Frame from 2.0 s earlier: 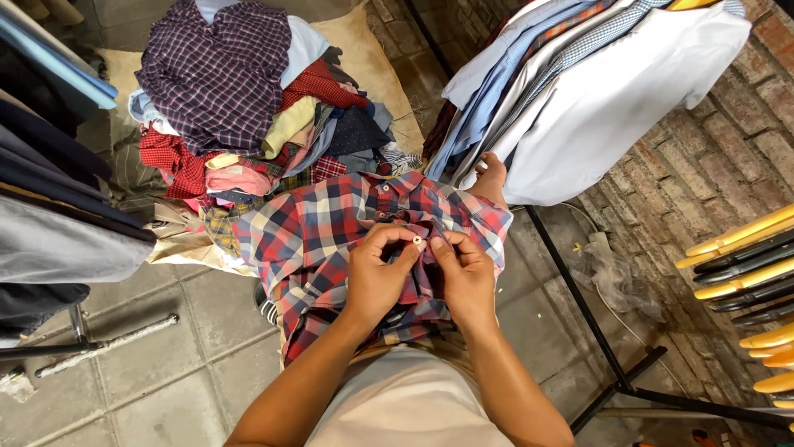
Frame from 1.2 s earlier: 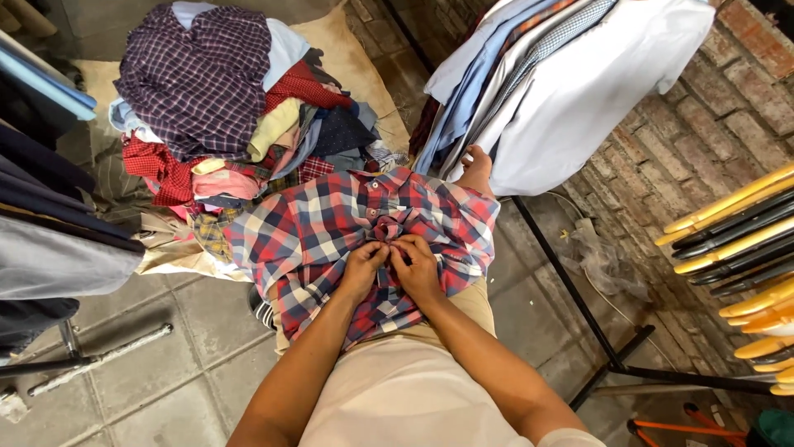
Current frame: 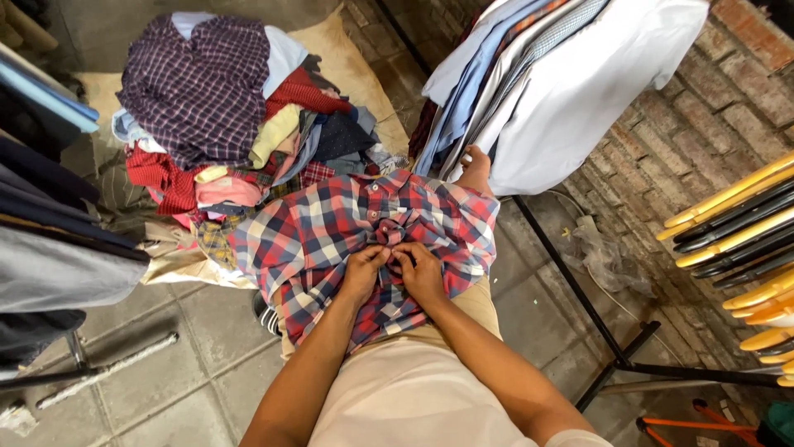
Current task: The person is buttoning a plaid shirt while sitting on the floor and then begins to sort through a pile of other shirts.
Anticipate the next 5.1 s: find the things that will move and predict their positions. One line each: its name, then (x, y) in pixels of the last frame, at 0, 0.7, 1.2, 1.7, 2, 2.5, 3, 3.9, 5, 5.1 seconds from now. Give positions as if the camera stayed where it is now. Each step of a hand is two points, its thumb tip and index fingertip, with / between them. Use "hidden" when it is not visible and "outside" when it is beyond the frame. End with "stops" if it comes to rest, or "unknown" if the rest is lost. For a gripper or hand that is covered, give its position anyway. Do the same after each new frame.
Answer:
red, navy and white plaid shirt: (366, 246) (358, 248) (369, 266) (375, 267) (364, 258) (381, 266) (339, 287) (360, 303) (366, 303) (367, 302)
left hand: (387, 250)/(390, 250) (372, 268)/(372, 260) (390, 312)/(385, 322) (259, 259)/(266, 262) (265, 286)/(276, 288) (248, 278)/(242, 281) (290, 300)/(281, 313) (347, 219)/(334, 190) (361, 237)/(343, 216) (357, 238)/(344, 220)
right hand: (395, 252)/(393, 251) (397, 292)/(387, 264) (422, 243)/(435, 209) (417, 230)/(430, 196) (413, 223)/(426, 189) (276, 247)/(269, 214) (212, 292)/(231, 274) (393, 210)/(387, 202) (388, 224)/(387, 226) (381, 232)/(384, 215)

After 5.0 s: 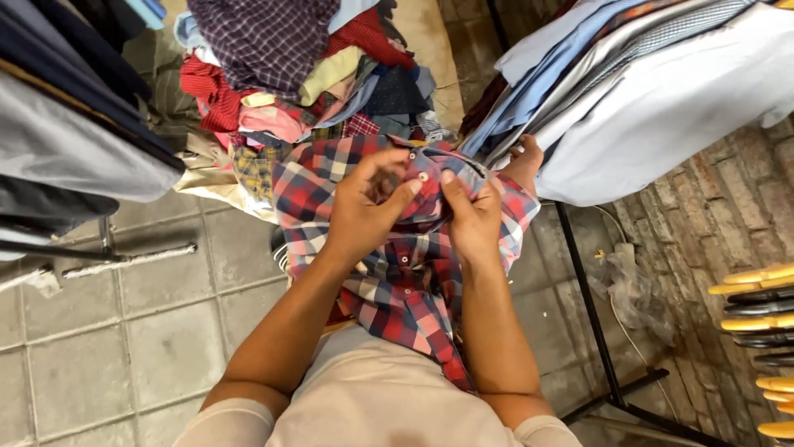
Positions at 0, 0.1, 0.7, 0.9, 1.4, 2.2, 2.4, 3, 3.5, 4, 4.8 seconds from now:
red, navy and white plaid shirt: (403, 255) (405, 253) (417, 225) (445, 230) (440, 213) (524, 217) (514, 219) (463, 220) (429, 218) (429, 229) (674, 192)
yellow wooden hanger: (431, 125) (431, 125) (431, 125) (431, 125) (431, 125) (431, 125) (431, 125) (431, 125) (431, 125) (431, 125) outside
left hand: (419, 185)/(406, 158) (413, 185)/(404, 164) (384, 159)/(343, 121) (453, 150)/(439, 98) (537, 246)/(546, 233) (605, 199)/(587, 157) (555, 198)/(548, 186) (498, 204)/(495, 139) (391, 121)/(388, 111) (397, 178)/(380, 140) (520, 207)/(510, 208)
right hand: (448, 181)/(446, 182) (437, 186)/(445, 169) (510, 245)/(525, 245) (519, 256)/(506, 264) (570, 238)/(556, 228) (543, 251)/(543, 247) (528, 238)/(574, 198) (539, 234)/(507, 211) (455, 297)/(441, 259) (477, 184)/(494, 162) (681, 288)/(704, 286)

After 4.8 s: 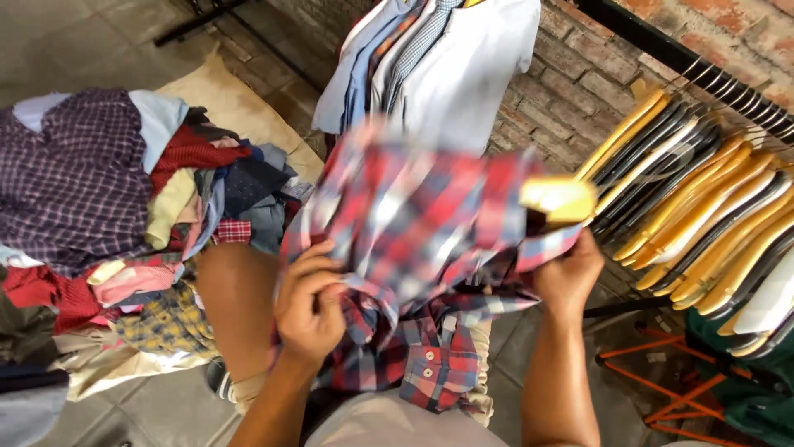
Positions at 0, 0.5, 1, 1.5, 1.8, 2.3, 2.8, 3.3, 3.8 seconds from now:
red, navy and white plaid shirt: (409, 242) (385, 231) (366, 259) (356, 238) (367, 225) (338, 205) (366, 200) (434, 208) (499, 114)
yellow wooden hanger: (558, 199) (387, 214) (355, 213) (321, 201) (329, 180) (365, 229) (424, 227) (476, 200) (520, 66)
left hand: (342, 281)/(344, 279) (313, 254)/(278, 216) (339, 214)/(334, 203) (315, 210)/(288, 188) (309, 191)/(284, 173) (353, 228)/(350, 212) (428, 219)/(411, 170) (431, 271)/(427, 237) (461, 148)/(462, 133)
right hand: (536, 238)/(547, 230) (450, 243)/(447, 223) (453, 239)/(448, 220) (444, 219)/(438, 205) (521, 200)/(515, 195) (437, 237)/(437, 182) (439, 189)/(431, 182) (499, 170)/(550, 145) (546, 18)/outside

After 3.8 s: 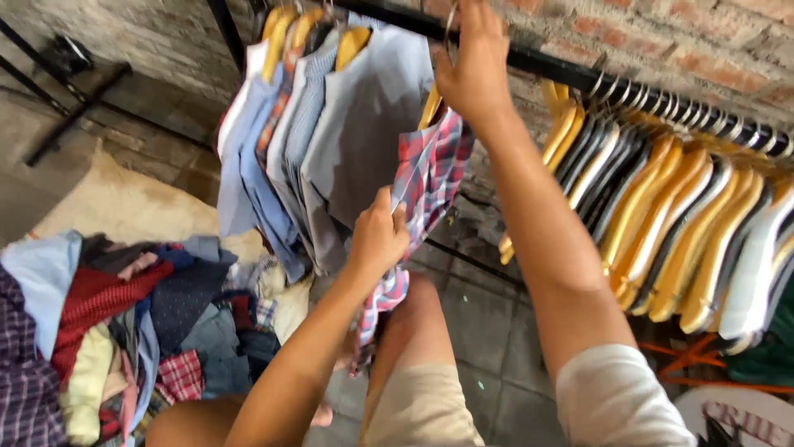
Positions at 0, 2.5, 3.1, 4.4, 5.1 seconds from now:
red, navy and white plaid shirt: (424, 192) (415, 171) stops
purple checked shirt: (12, 360) (12, 360) (16, 378) outside (213, 408)
left hand: (399, 212)/(394, 195) outside (124, 419)/(110, 411) outside outside
right hand: (442, 52)/outside (276, 342)/(277, 319) (151, 391)/(129, 387) outside (248, 362)/(211, 356)

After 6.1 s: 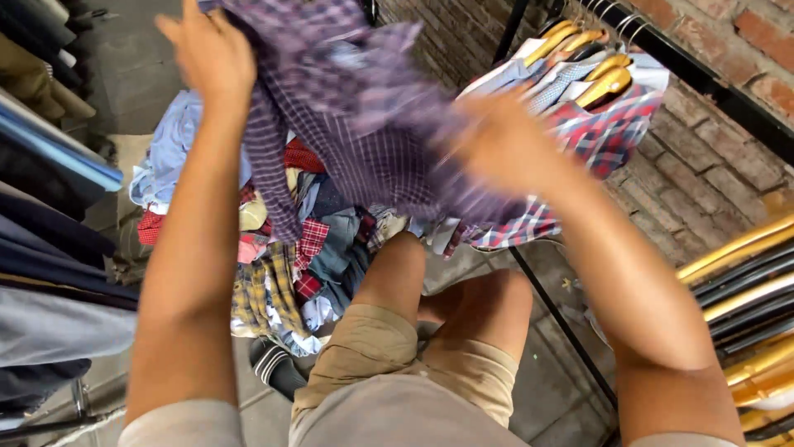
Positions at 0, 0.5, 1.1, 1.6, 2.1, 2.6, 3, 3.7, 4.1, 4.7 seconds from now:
purple checked shirt: (354, 118) (382, 202) (439, 136) (428, 140) (410, 142) (427, 169) (428, 188) (400, 391) (408, 360) (412, 300)
left hand: (219, 17)/outside (404, 81)/(419, 96) (435, 161)/(389, 131) (330, 59)/(318, 49) (271, 56)/(276, 33) (230, 78)/(243, 63) (223, 92)/(242, 82) outside (210, 257)/(203, 266) (367, 307)/(342, 282)
right hand: (451, 159)/(437, 159) (410, 118)/(395, 62) (487, 28)/(499, 22) (559, 42)/(576, 31) (579, 49)/(603, 43) (635, 68)/(658, 76) (642, 136)/(668, 128) outside (626, 375)/(638, 372) (459, 361)/(499, 326)

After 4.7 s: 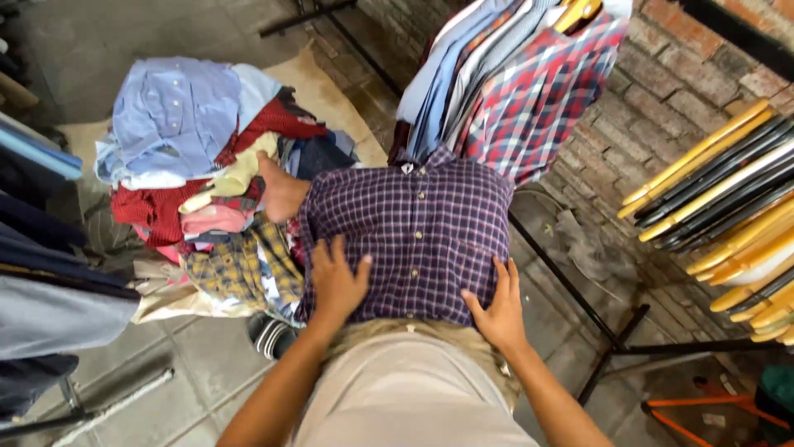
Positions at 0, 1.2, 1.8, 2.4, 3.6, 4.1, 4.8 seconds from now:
purple checked shirt: (409, 242) (414, 247) (413, 258) (411, 263) (398, 210) (398, 210) (426, 265)
left hand: (367, 260)/(340, 242) (424, 200)/(420, 197) (422, 215)/(418, 210) (415, 219)/(418, 218) (357, 194)/(357, 181) (349, 204)/(351, 198) (414, 211)/(415, 210)
right hand: (460, 293)/(493, 257) (435, 210)/(442, 210) (426, 220)/(430, 216) (423, 223)/(426, 219) unknown

